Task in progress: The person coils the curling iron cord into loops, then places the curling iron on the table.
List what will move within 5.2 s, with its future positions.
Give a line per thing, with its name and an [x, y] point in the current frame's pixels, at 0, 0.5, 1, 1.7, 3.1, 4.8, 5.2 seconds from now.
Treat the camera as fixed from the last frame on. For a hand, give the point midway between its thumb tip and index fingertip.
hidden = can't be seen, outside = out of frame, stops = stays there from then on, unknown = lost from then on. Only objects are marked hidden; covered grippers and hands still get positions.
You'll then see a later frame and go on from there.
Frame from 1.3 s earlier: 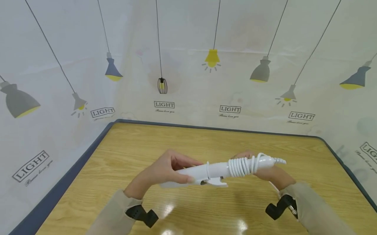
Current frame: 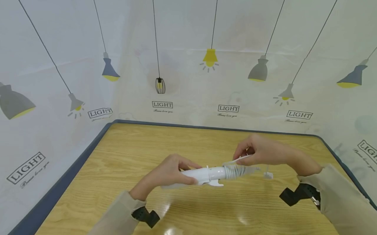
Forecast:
white curling iron with cord: [216, 174] [208, 150] [211, 149] [215, 167] [215, 187] [215, 169] [218, 189]
left hand: [199, 172] [196, 154] [195, 153] [195, 166] [200, 182] [197, 168] [198, 181]
right hand: [233, 161] [227, 155] [231, 162] [237, 158] [224, 162] [230, 166] [229, 168]

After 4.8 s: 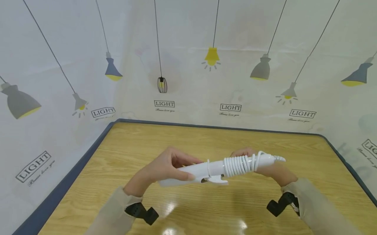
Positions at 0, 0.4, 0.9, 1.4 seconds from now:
white curling iron with cord: [216, 168] [219, 188] [216, 189] [215, 172]
left hand: [199, 167] [199, 180] [200, 183] [202, 170]
right hand: [231, 165] [230, 167] [224, 166] [224, 162]

